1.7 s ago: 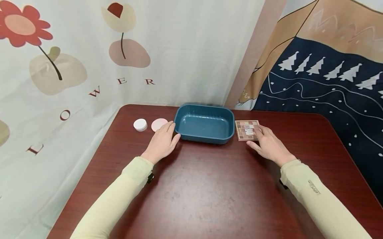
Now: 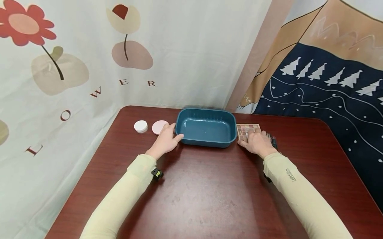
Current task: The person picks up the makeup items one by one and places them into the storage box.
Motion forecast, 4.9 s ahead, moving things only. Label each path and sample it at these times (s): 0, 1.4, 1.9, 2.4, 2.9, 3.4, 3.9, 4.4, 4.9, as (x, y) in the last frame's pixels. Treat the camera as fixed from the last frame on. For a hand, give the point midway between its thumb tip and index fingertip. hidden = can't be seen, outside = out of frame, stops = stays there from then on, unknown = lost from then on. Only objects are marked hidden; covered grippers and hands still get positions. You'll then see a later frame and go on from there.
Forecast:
square eyeshadow palette: (249, 133) (248, 131) (249, 125) (250, 119) (241, 118) (228, 118) (219, 120) (212, 123) (208, 126)
right hand: (241, 135) (242, 137) (247, 128) (249, 119) (238, 118) (225, 119) (215, 122) (209, 126) (204, 127)

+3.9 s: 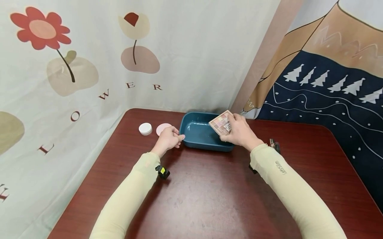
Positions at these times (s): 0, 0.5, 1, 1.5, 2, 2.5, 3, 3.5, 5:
square eyeshadow palette: (223, 123) (215, 127) (212, 129) (208, 131) (204, 132) (202, 133) (197, 133) stops
right hand: (219, 125) (212, 129) (208, 130) (203, 133) (199, 134) (197, 135) (195, 137) (196, 137) (224, 128)

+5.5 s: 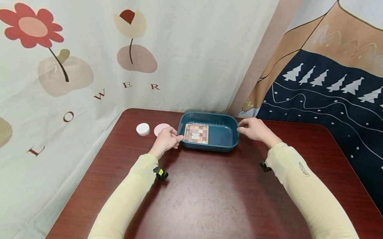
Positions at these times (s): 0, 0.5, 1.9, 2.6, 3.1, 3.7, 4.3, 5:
small beige and gold makeup tube: (271, 148) (271, 148) (271, 148) (271, 147) (271, 147) (270, 146) (266, 139) (258, 128)
right hand: (233, 127) (243, 128) (264, 135) (265, 138) (265, 138) (264, 137) (261, 130) (256, 119)

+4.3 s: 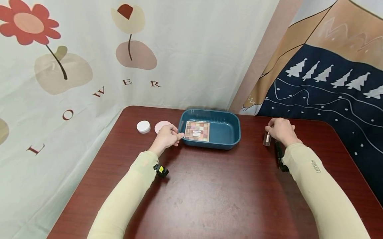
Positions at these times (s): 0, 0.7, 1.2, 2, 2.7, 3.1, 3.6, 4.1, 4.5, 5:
small beige and gold makeup tube: (267, 137) (260, 125) (252, 119) (237, 119) (227, 120) (223, 123) (220, 124) stops
right hand: (263, 127) (258, 117) (253, 111) (237, 112) (226, 116) (221, 120) (218, 121) stops

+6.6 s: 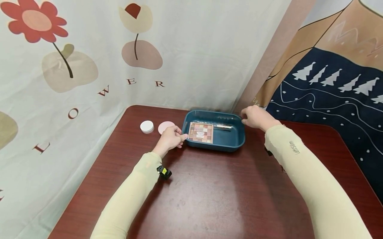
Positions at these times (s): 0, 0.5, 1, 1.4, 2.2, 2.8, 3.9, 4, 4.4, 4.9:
black makeup stick with clear caps: (284, 156) (284, 156) (284, 156) (284, 156) (284, 156) (285, 159) (283, 156) (283, 155) (281, 149) (274, 141)
right hand: (237, 120) (251, 122) (261, 125) (267, 131) (276, 145) (277, 149) (275, 145) (274, 143) (270, 137) (263, 128)

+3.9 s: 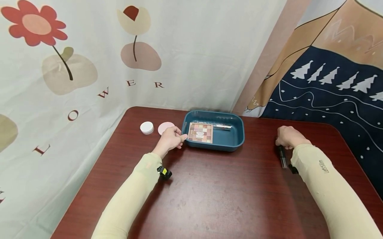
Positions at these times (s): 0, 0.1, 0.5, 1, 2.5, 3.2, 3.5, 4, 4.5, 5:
black makeup stick with clear caps: (282, 154) (282, 153) (279, 148) (272, 139) (246, 127) (238, 128) (236, 130) (234, 132) stops
right hand: (274, 144) (273, 142) (269, 136) (263, 127) (239, 113) (232, 114) (230, 116) (229, 121) stops

